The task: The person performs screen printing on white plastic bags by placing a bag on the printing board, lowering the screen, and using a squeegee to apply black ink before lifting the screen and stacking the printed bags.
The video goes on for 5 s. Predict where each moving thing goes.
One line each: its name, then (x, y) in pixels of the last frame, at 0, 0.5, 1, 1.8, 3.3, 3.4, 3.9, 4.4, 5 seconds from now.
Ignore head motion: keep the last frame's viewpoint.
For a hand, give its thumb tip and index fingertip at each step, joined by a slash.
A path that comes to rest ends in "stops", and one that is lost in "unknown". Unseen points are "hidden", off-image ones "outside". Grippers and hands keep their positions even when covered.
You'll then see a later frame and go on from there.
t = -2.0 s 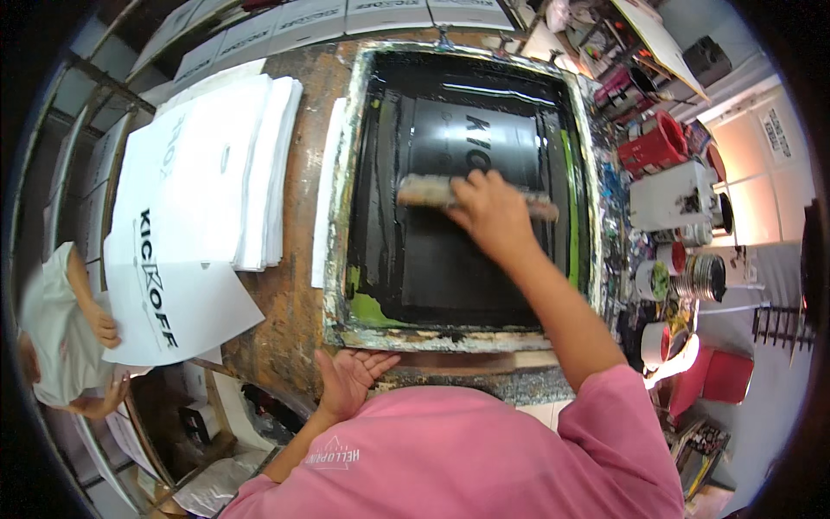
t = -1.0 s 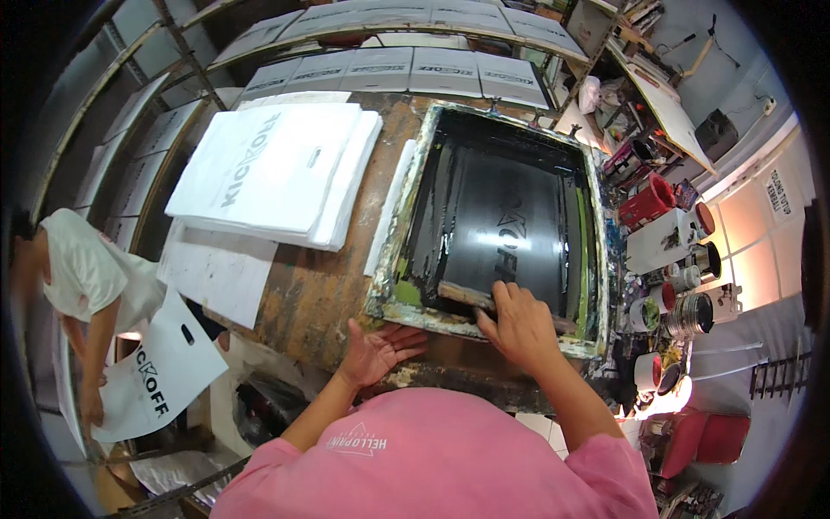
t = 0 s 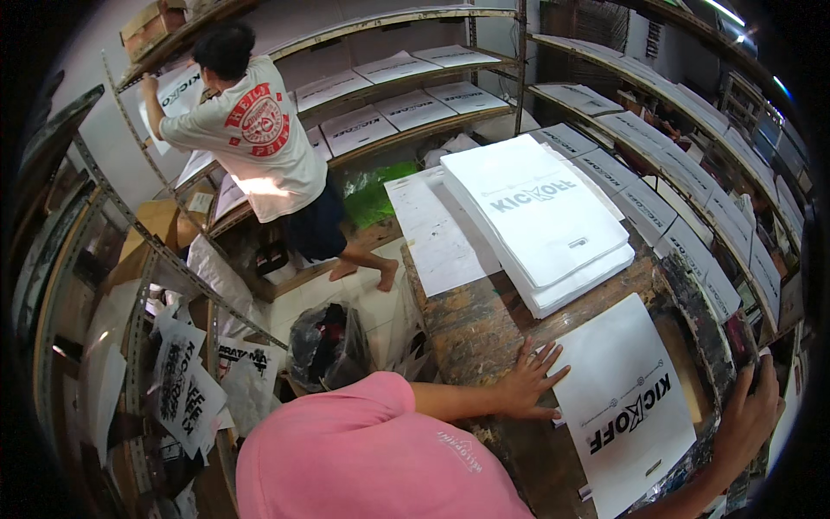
wooden squeegee: (742, 345) (736, 346) (737, 347) (749, 346) (756, 334) (751, 338) (602, 462) (606, 435) (691, 366)
ink-stained printing screen frame: (711, 340) (710, 353) (703, 351) (718, 347) (736, 363) (731, 369) (644, 409) (626, 409) (631, 400)
white KICKOFF plastic bag: (622, 400) (622, 400) (622, 400) (648, 405) (205, 176) stops
left hand: (557, 416)/(568, 365) (564, 412)/(571, 362) (567, 410)/(571, 362) (624, 369)/(636, 342) (555, 480)/(594, 445) (573, 477)/(613, 425) (521, 339)/(543, 389) (494, 357)/(503, 400) (482, 355)/(514, 395)
right hand: (752, 368)/(770, 362) (744, 369)/(764, 362) (746, 366)/(766, 359) (760, 357)/(767, 363) (771, 330)/(761, 373) (765, 345)/(757, 378) (590, 455)/(612, 441) (587, 431)/(605, 420) (681, 357)/(687, 359)

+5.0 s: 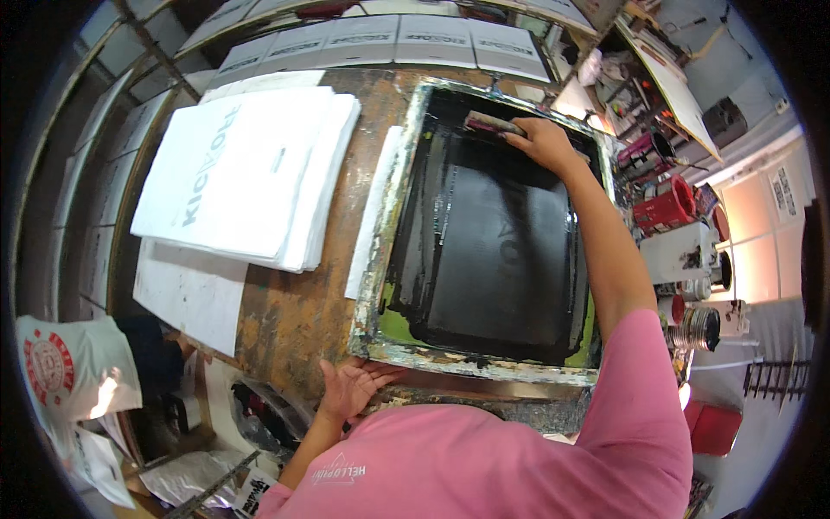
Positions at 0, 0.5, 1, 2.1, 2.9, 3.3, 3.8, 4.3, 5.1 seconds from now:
wooden squeegee: (525, 138) (498, 268) (529, 289) hidden (615, 92) (619, 59) (622, 59) (612, 75) (587, 116)
ink-stained printing screen frame: (490, 234) (481, 239) (500, 251) (547, 119) (550, 140) (546, 100) (529, 90) (558, 128) (595, 200)
white KICKOFF plastic bag: (372, 214) (372, 214) (372, 214) (372, 214) (507, 242) (396, 222) (240, 178) (228, 192) (228, 192)
left hand: (313, 360)/(378, 349) (342, 344)/(406, 341) (304, 344)/(408, 308) (433, 335)/(386, 283) (431, 250)/(415, 217) (234, 220)/(218, 188) (147, 225)/(135, 209) (274, 256)/(233, 225) (445, 378)/(440, 248)
right hand: (505, 140)/(513, 135) (503, 288)/(510, 266) (539, 312)/(575, 270) (683, 92)/(681, 94) (662, 112)/(676, 111) (670, 81)/(679, 69) (666, 86)/(677, 56) (657, 86)/(674, 137) (628, 136)/(655, 129)

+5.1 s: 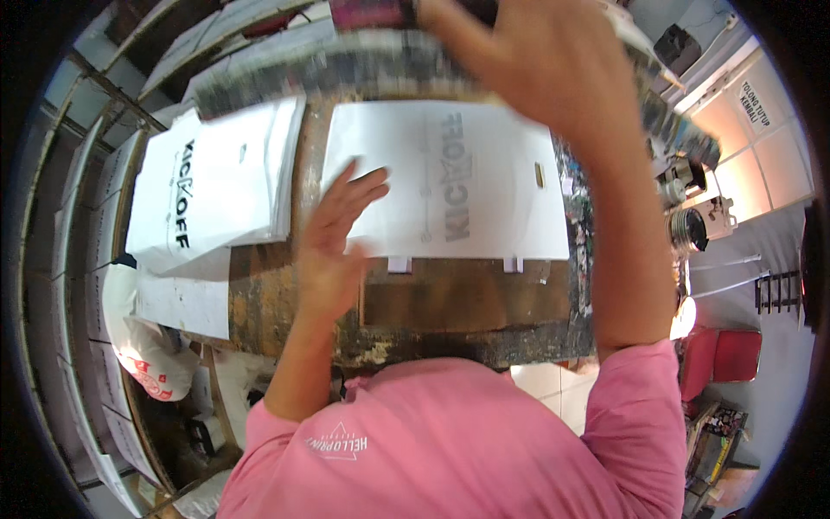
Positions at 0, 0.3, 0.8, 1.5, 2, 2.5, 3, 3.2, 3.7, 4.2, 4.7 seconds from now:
wooden squeegee: (409, 10) (473, 250) (454, 226) (450, 98) (470, 262) (455, 25) outside outside outside (452, 183) (454, 216)
ink-stained printing screen frame: (447, 65) (456, 157) (451, 176) (454, 170) (456, 162) (436, 72) outside (383, 14) (385, 33) (427, 147) (452, 183)
white KICKOFF plastic bag: (444, 179) (444, 179) (444, 179) (444, 179) (444, 179) (444, 179) (445, 166) (409, 171) (234, 209) (212, 206) (212, 206)
left hand: (371, 252)/(364, 163) (256, 288)/(338, 274) (299, 313)/(359, 311) (305, 327)/(355, 308) (290, 322)/(350, 290) (398, 276)/(353, 232) (379, 196)/(353, 169) (291, 210)/(269, 188) (128, 233)/(118, 210) (244, 287)/(313, 241) (293, 315)/(349, 316)
right hand: (432, 5)/(485, 1) (443, 260)/(450, 224) (433, 248)/(435, 221) (424, 105)/(438, 97) (443, 272)/(458, 246) (459, 36)/(496, 36) outside outside outside (443, 204)/(466, 130) (434, 234)/(435, 207)

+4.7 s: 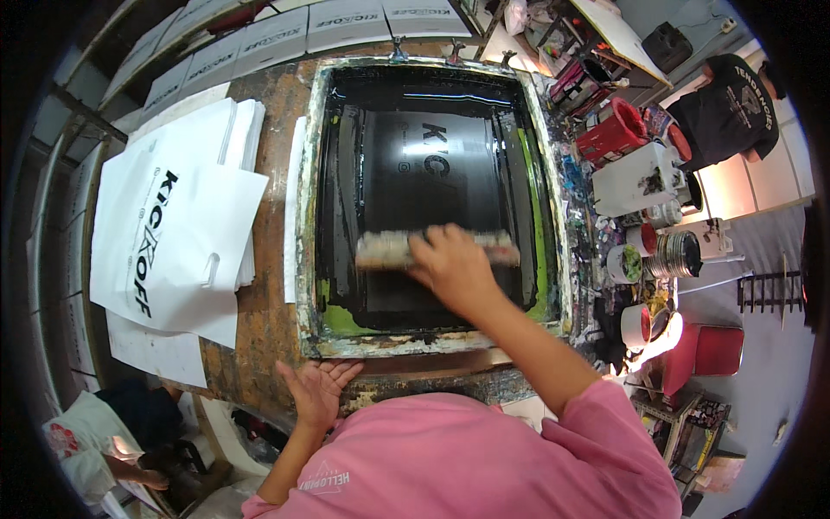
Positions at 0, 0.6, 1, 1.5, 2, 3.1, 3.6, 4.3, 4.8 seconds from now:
wooden squeegee: (438, 250) (431, 114) (454, 313) (502, 151) outside outside (473, 314) (433, 127) (438, 139)
ink-stained printing screen frame: (434, 208) (430, 207) (440, 216) (484, 233) (386, 28) (455, 86) (437, 204) (429, 196) (425, 198)
white KICKOFF plastic bag: (293, 208) (293, 208) (293, 208) (293, 208) (423, 205) (184, 239) (182, 250) stops
left hand: (271, 363)/(329, 359) (261, 375)/(326, 349) (264, 364)/(326, 345) (326, 359)/(289, 256) (383, 311)/(327, 262) (106, 303)/(95, 292) (235, 373)/(317, 326) (274, 375)/(338, 353) (268, 369)/(339, 347)
right hand: (416, 270)/(417, 242) (402, 120)/(418, 107) (425, 319)/(443, 299) (492, 172)/(535, 125) outside outside/(581, 5) (445, 329)/(455, 291) (409, 142)/(419, 126) (411, 148)/(428, 136)

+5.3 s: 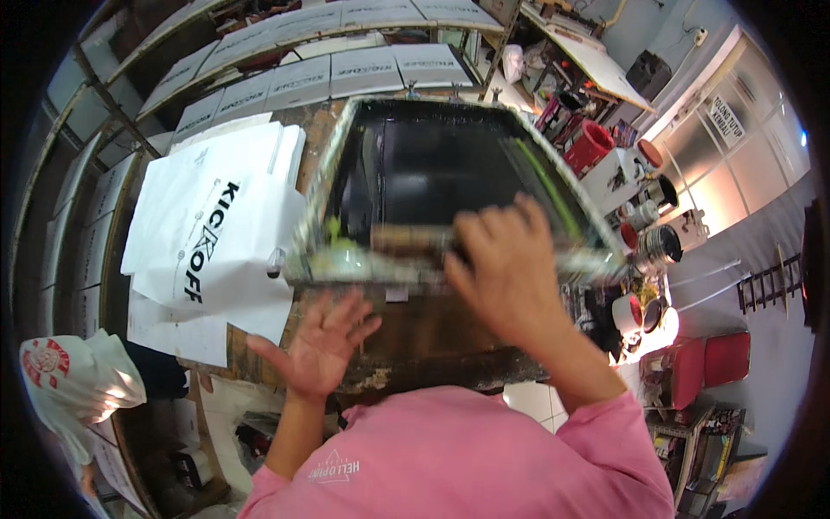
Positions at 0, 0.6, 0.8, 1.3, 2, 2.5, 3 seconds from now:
wooden squeegee: (460, 243) (439, 33) (439, 26) (428, 34) (423, 34) (442, 21) (454, 20)
ink-stained printing screen frame: (447, 188) (455, 78) (467, 75) (540, 94) (535, 90) (422, 58) (411, 70)
white KICKOFF plastic bag: (329, 213) (329, 213) (438, 216) (420, 213) (414, 216) (410, 200) (415, 212)
left hand: (244, 338)/(329, 288) (394, 313)/(346, 275) (398, 300)/(358, 260) (341, 253)/(324, 231) (345, 282)/(326, 259) (317, 219)/(299, 195) (318, 231)/(300, 207)
right hand: (445, 256)/(465, 228) (463, 17)/(501, 46) (463, 20)/(504, 51) (445, 39)/(477, 51) (448, 35)/(483, 50) (474, 18)/(501, 26) (492, 17)/(506, 1)

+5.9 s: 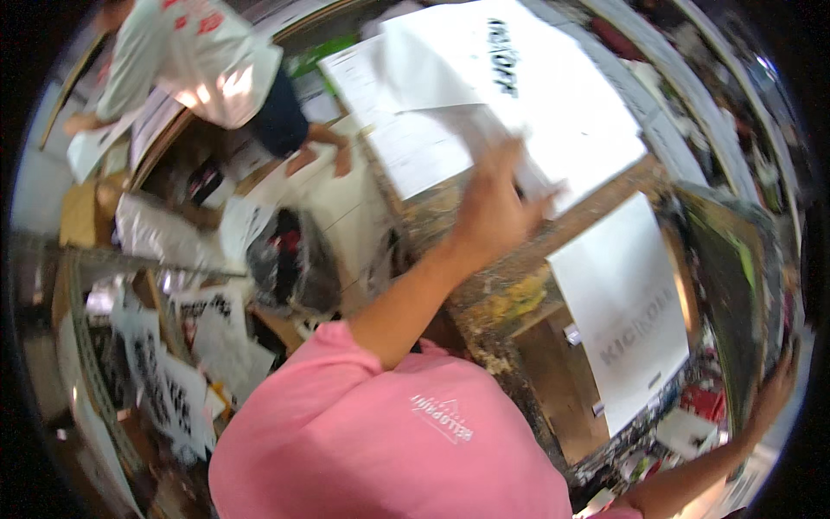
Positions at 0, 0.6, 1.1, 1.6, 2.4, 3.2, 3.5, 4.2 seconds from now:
wooden squeegee: hidden (596, 386) (639, 311) (681, 277) (723, 360) hidden hidden (788, 295)
ink-stained printing screen frame: (733, 298) (650, 326) (625, 314) (630, 316) (706, 360) (759, 339) (763, 334) (755, 270)
white KICKOFF plastic bag: (622, 311) (622, 311) (622, 311) (622, 311) (622, 311) (636, 318) (669, 333) (551, 121)
left hand: (560, 195)/(522, 130) (525, 267)/(532, 307) (476, 260)/(504, 310) (474, 266)/(517, 306) (583, 249)/(649, 273) (558, 338)/(569, 276) (642, 303)/(651, 269) (455, 35)/(453, 14)
right hand: (778, 358)/(798, 339) (583, 389)/(600, 375) (624, 307)/(641, 298) (673, 264)/(680, 266) (718, 370)/(724, 375) (791, 355)/(775, 367) unknown

